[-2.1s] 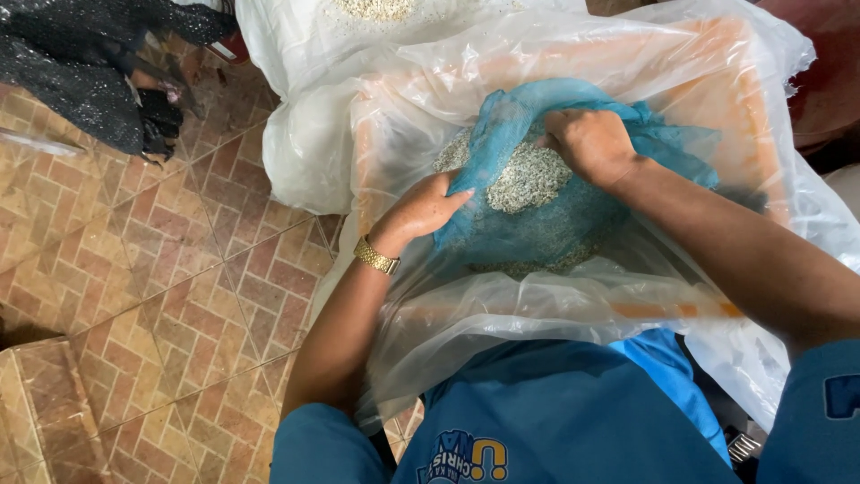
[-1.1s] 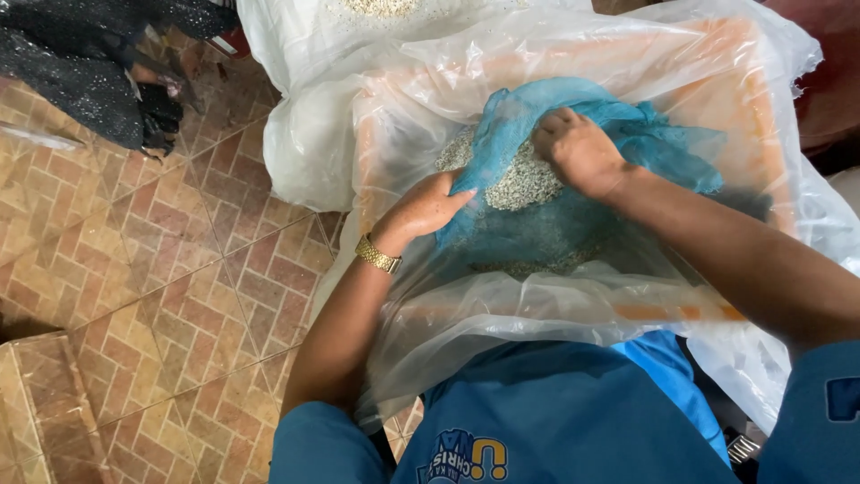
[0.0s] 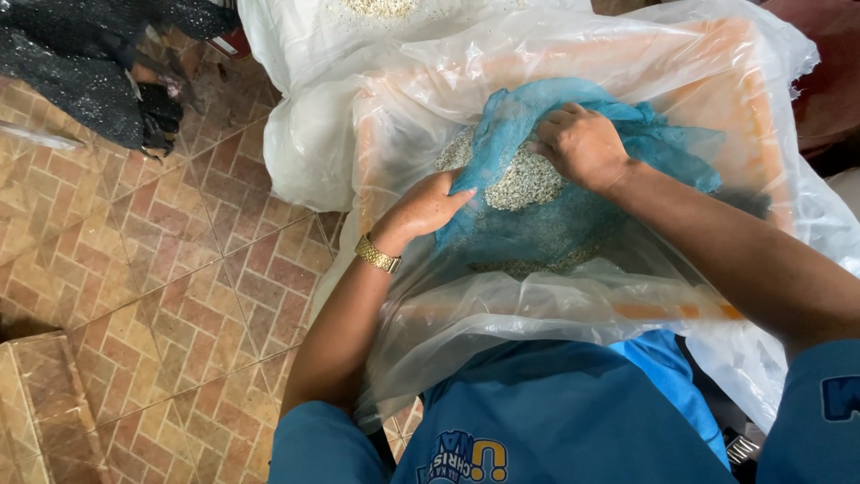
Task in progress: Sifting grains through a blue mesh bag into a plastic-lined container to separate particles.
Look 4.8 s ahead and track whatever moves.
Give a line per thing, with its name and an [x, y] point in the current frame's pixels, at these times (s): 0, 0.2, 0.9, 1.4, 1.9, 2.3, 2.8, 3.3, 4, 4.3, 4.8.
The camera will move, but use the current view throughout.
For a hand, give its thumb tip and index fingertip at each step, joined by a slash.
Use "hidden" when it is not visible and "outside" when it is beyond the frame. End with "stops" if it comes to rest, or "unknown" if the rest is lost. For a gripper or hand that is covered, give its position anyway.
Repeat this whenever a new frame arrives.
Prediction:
right hand: [526, 149]/[544, 142] [525, 149]/[542, 142] [536, 168]/[540, 144] [520, 187]/[514, 181] [531, 174]/[526, 159] [547, 171]/[538, 164] [526, 166]/[535, 156] [529, 151]/[535, 145] [518, 172]/[532, 162] [533, 187]/[535, 177] [532, 147]/[542, 144]

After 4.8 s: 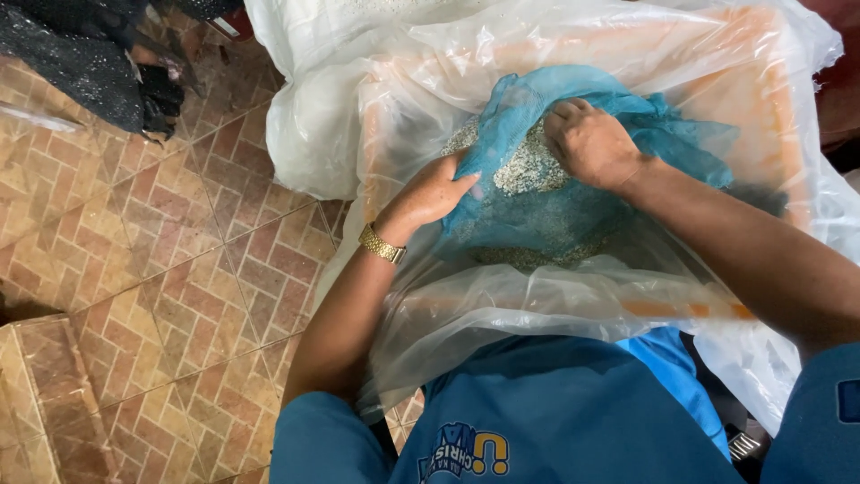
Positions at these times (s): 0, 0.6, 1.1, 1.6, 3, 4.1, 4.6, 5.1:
right hand: [542, 137]/[553, 134] [538, 155]/[552, 147] [531, 172]/[513, 169] [551, 162]/[534, 159] [530, 151]/[539, 144] [533, 172]/[530, 161] [531, 166]/[532, 164] [530, 149]/[538, 146]

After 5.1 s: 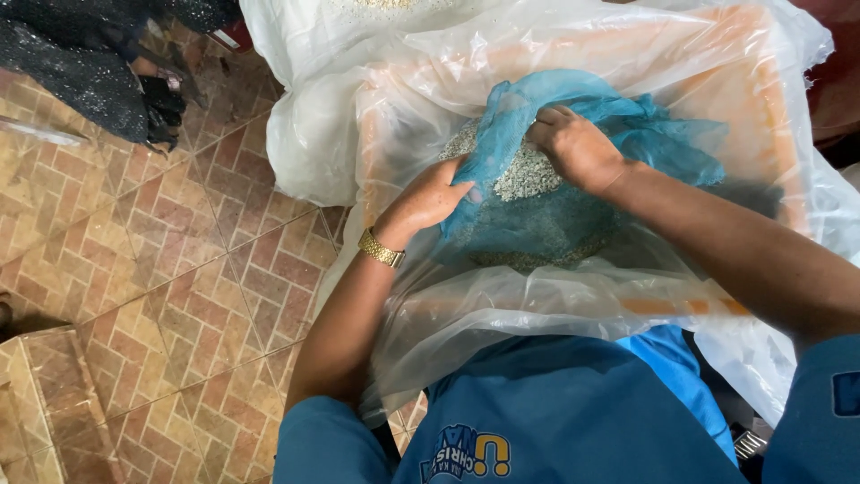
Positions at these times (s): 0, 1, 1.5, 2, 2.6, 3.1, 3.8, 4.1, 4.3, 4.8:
right hand: [527, 149]/[535, 146] [539, 170]/[536, 162] [531, 147]/[539, 142] [548, 159]/[569, 144] [543, 157]/[547, 157] [533, 149]/[552, 147] [559, 155]/[564, 150] [566, 143]/[554, 129] [537, 138]/[532, 133] [549, 182]/[557, 179]

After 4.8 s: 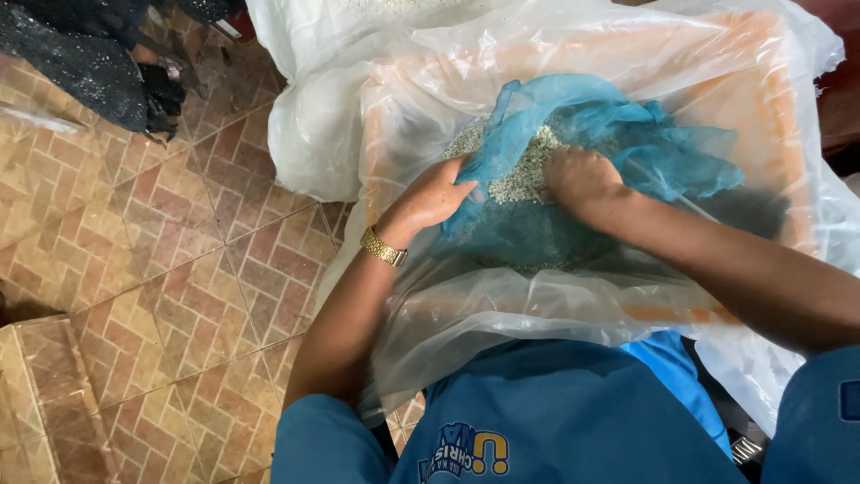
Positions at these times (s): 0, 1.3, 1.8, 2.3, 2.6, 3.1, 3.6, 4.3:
blue mesh bag: [562, 167] [559, 170] [550, 162] [542, 121] [542, 119] [531, 121] [488, 158] [550, 134]
clump of coarse pale grains: [524, 169] [535, 178] [532, 171] [521, 140] [502, 152] [496, 155] [493, 174] [514, 160]
left hand: [482, 183]/[489, 162] [483, 182]/[482, 159] [483, 208]/[466, 186] [455, 158]/[457, 166] [447, 163]/[460, 153] [437, 137]/[463, 130] [396, 103]/[437, 131] [449, 151]/[449, 165]
right hand: [553, 184]/[561, 181] [557, 152]/[554, 140] [624, 154]/[617, 114] [621, 101]/[606, 83] [639, 97]/[624, 71] [629, 98]/[617, 75] [573, 176]/[558, 159] [679, 116]/[666, 95]

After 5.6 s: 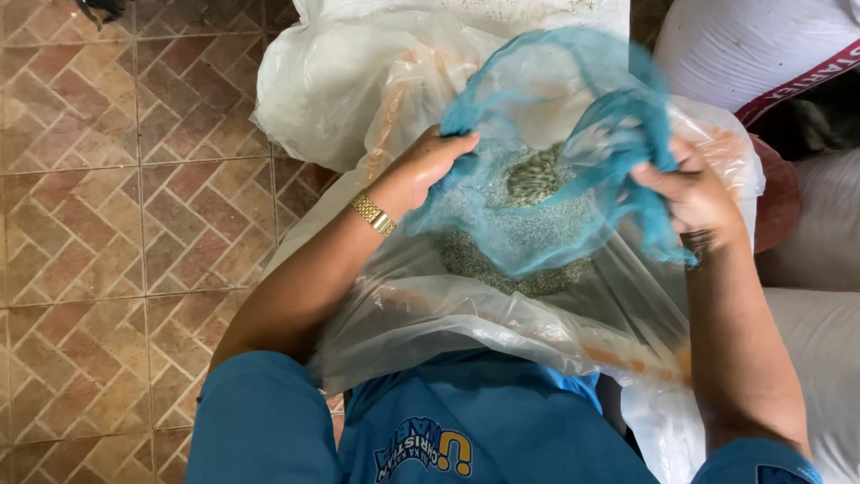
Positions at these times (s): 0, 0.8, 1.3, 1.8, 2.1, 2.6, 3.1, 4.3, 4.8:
blue mesh bag: [548, 159] [528, 150] [532, 157] [572, 152] [571, 153] [529, 163] [535, 163] stops
clump of coarse pale grains: [536, 177] [506, 170] [518, 176] [523, 147] [524, 151] [519, 181] [534, 172] [524, 179] [537, 172]
left hand: [480, 132]/[486, 143] [487, 118]/[522, 98] [481, 120]/[508, 119] [475, 136]/[480, 144] [475, 134]/[482, 144] [488, 121]/[519, 120] [486, 129]/[509, 129] [497, 133]/[527, 124] [494, 130]/[520, 121]
right hand: [632, 169]/[625, 126] [603, 172]/[595, 160] [606, 177]/[599, 177] [687, 147]/[677, 129] [688, 145]/[675, 119] [602, 179]/[592, 172] [609, 173]/[598, 167] [608, 182]/[599, 182] [616, 177]/[603, 172]

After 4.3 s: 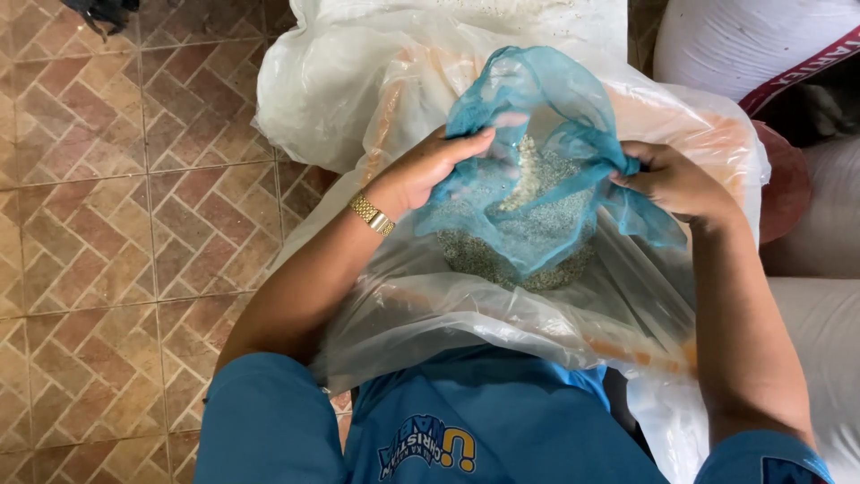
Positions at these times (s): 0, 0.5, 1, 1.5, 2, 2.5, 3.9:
blue mesh bag: [532, 161] [534, 155] [575, 155] [534, 160] [535, 155] [575, 153] [530, 149]
left hand: [493, 129]/[523, 119] [489, 127]/[517, 117] [478, 149]/[475, 142] [495, 132]/[531, 122] [492, 127]/[524, 118] [481, 149]/[486, 164] [490, 120]/[526, 102]
right hand: [609, 175]/[599, 176] [616, 170]/[604, 166] [679, 165]/[675, 148] [608, 180]/[596, 179] [615, 173]/[602, 166] [686, 165]/[677, 140] [604, 190]/[589, 181]

